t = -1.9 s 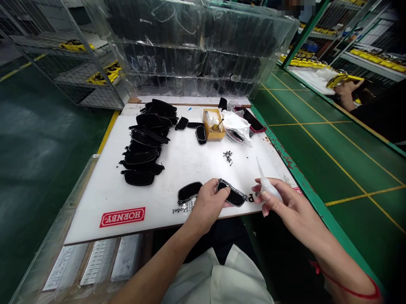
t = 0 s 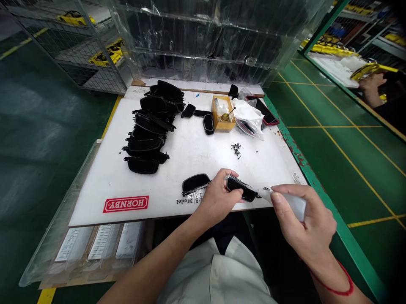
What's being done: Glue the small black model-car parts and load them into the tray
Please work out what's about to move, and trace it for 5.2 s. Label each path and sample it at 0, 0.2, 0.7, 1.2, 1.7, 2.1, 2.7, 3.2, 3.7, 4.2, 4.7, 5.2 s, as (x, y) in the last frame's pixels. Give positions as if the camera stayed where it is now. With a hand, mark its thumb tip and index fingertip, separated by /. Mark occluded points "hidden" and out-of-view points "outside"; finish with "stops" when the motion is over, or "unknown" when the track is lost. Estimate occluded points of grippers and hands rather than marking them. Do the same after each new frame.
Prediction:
black model-car part with silver trim: (242, 190) (242, 189) (242, 187) (242, 188) (241, 186) (239, 179) stops
white glue bottle with long nozzle: (290, 204) (291, 205) (308, 213) (302, 210) (311, 165) (253, 105) (321, 169) (301, 174) (295, 173) (289, 175) (321, 172) (307, 182)
thin metal applicator rod: (231, 112) (231, 112) (231, 112) (231, 112) (231, 112) (233, 110) (267, 166) (261, 172) (253, 169) (250, 169) (267, 168) (265, 174)
left hand: (243, 191)/(240, 178) (242, 191)/(239, 177) (244, 189)/(239, 177) (244, 190)/(239, 177) (244, 187)/(238, 175) (243, 181)/(234, 168) (240, 180)/(233, 170) (242, 181)/(234, 170) stops
right hand: (274, 195)/(275, 191) (275, 195)/(276, 191) (291, 202)/(292, 199) (286, 200)/(286, 198) (299, 157)/(297, 157) (243, 108)/(243, 105) (289, 159)/(292, 156) (278, 167)/(281, 165) (270, 165)/(272, 162) (264, 167)/(265, 164) (289, 163)/(292, 161) (281, 172)/(285, 169)

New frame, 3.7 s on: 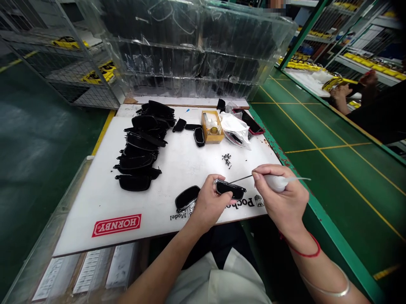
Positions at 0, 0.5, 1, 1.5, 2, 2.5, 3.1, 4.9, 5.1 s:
black model-car part with silver trim: (230, 189) (230, 190) (230, 189) (229, 190) (229, 191) (169, 183) (147, 187) hidden (238, 212)
white glue bottle with long nozzle: (277, 182) (272, 184) (299, 180) (288, 190) (306, 163) (239, 118) (229, 152) (243, 175) (252, 186)
thin metal applicator rod: (241, 179) (239, 180) (254, 177) (253, 184) (259, 163) (221, 122) (217, 126) stops
left hand: (234, 192)/(226, 180) (234, 193)/(226, 181) (233, 192)/(226, 181) (233, 193)/(226, 181) (231, 189)/(226, 182) (170, 176)/(164, 172) (142, 180)/(137, 176) unknown
right hand: (255, 175)/(257, 172) (250, 177)/(251, 174) (271, 172)/(274, 170) (266, 181)/(269, 178) (280, 154)/(282, 153) (231, 115)/(230, 113) (215, 158)/(217, 156) (231, 180)/(230, 182) (235, 187)/(234, 191)

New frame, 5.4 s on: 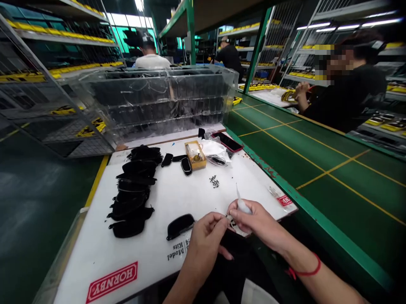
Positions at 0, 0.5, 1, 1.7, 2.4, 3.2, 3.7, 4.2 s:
black model-car part with silver trim: (235, 242) (236, 247) (238, 252) (239, 244) (242, 242) (232, 229) (245, 240) (249, 249)
white glue bottle with long nozzle: (244, 206) (245, 209) (245, 208) (247, 205) (255, 218) (249, 223) (250, 215) (250, 218)
left hand: (229, 217)/(233, 227) (231, 223)/(234, 232) (233, 227)/(241, 234) (231, 220)/(236, 232) (230, 217)/(233, 232) (228, 226)/(229, 217) (231, 227)/(233, 224) (237, 230)/(239, 229)
right hand: (229, 210)/(229, 217) (232, 220)/(233, 222) (235, 221)/(236, 225) (234, 214)/(237, 218) (238, 222)/(241, 222) (236, 224)/(235, 223) (237, 221)/(234, 220) (237, 227)/(239, 229)

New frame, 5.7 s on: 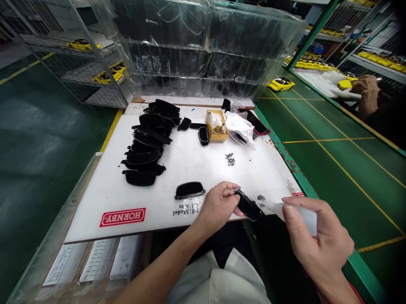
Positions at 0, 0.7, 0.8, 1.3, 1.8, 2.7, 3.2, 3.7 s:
black model-car part with silver trim: (248, 206) (248, 206) (248, 206) (249, 206) (249, 206) (247, 204) (243, 198) (243, 197)
white glue bottle with long nozzle: (298, 218) (288, 213) (288, 213) (289, 213) (289, 212) (295, 184) (232, 121) (290, 165)
thin metal applicator rod: (221, 126) (221, 126) (221, 126) (221, 126) (221, 126) (221, 126) (220, 124) (245, 166)
left hand: (238, 196)/(241, 190) (238, 195)/(241, 190) (238, 195)/(241, 190) (239, 196)/(241, 191) (239, 195)/(242, 191) (237, 194)/(240, 190) (235, 190)/(235, 185) (234, 190)/(235, 184)
right hand: (284, 207)/(285, 204) (276, 203)/(276, 201) (275, 204)/(275, 201) (276, 204)/(276, 201) (276, 204)/(276, 201) (288, 180)/(283, 175) (223, 124)/(223, 122) (261, 156)/(263, 154)

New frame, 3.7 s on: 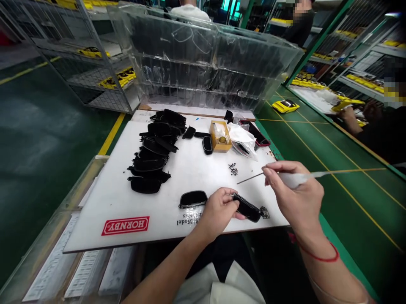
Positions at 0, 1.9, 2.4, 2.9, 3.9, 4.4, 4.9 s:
black model-car part with silver trim: (247, 208) (242, 223) hidden hidden (253, 236) (246, 220) (246, 219)
white glue bottle with long nozzle: (294, 179) (242, 167) (238, 172) (263, 196) (274, 207) (290, 221) (285, 235)
thin metal applicator rod: (251, 177) (226, 135) stops
left hand: (238, 200)/(238, 195) (237, 216)/(240, 212) unknown
right hand: (266, 169)/(267, 167) (234, 169)/(233, 170) (235, 178)/(235, 178) (244, 196)/(242, 199) (255, 209)/(252, 208) (266, 214)/(266, 215) (267, 226)/(265, 224)

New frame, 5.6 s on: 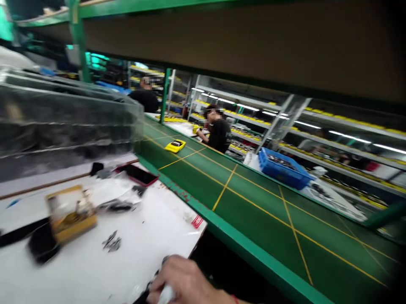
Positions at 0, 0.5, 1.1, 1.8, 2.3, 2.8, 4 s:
black model-car part with silver trim: (149, 291) (148, 303) outside outside outside outside outside
white glue bottle with long nozzle: (166, 295) (172, 288) (179, 279) (184, 288) (184, 290) (193, 270) (197, 285)

